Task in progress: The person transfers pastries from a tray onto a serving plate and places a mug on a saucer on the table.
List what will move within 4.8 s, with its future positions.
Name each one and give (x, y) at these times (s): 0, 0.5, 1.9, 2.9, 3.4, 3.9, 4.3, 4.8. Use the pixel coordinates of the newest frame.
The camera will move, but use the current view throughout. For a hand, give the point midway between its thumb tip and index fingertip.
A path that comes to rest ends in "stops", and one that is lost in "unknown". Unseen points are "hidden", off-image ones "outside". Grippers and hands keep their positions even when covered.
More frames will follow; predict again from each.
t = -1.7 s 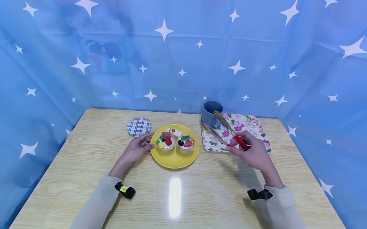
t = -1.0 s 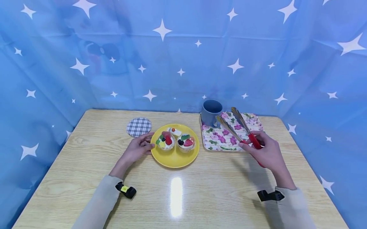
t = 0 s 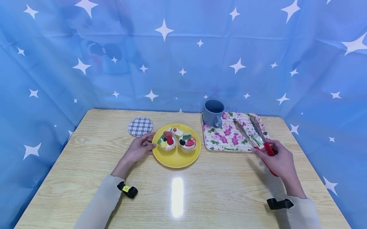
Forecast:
metal tongs with red handles: (259, 144) (264, 148) (269, 161) stops
left hand: (160, 139) (160, 139) (160, 139) (160, 139) (160, 139) (159, 139) (154, 137) (145, 131)
right hand: (265, 146) (270, 149) (276, 161) (276, 156) (267, 150) (257, 142) (248, 138) (240, 129)

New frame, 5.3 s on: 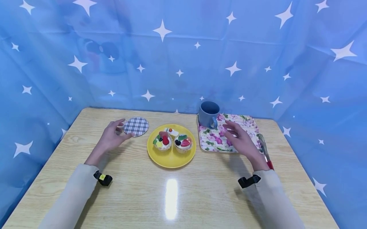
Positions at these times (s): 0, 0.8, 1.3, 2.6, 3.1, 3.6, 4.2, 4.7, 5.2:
blue mug: (209, 114) (209, 114) (209, 114) (208, 110) (205, 108) (196, 106) (183, 105) (171, 105) (160, 106)
right hand: (229, 126) (219, 120) (216, 121) (217, 119) (214, 117) (207, 115) (194, 115) (182, 114) (170, 114)

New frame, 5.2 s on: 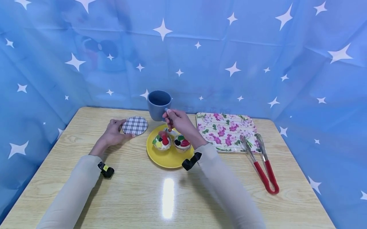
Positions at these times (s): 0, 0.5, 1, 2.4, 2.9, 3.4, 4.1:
blue mug: (159, 106) (148, 108) (139, 110) (130, 116) stops
left hand: (133, 127) (133, 127) (134, 127) (132, 128) (133, 129) (130, 126) (124, 124)
right hand: (170, 114) (158, 116) (148, 117) (139, 125) (141, 128) (147, 123) (164, 123)

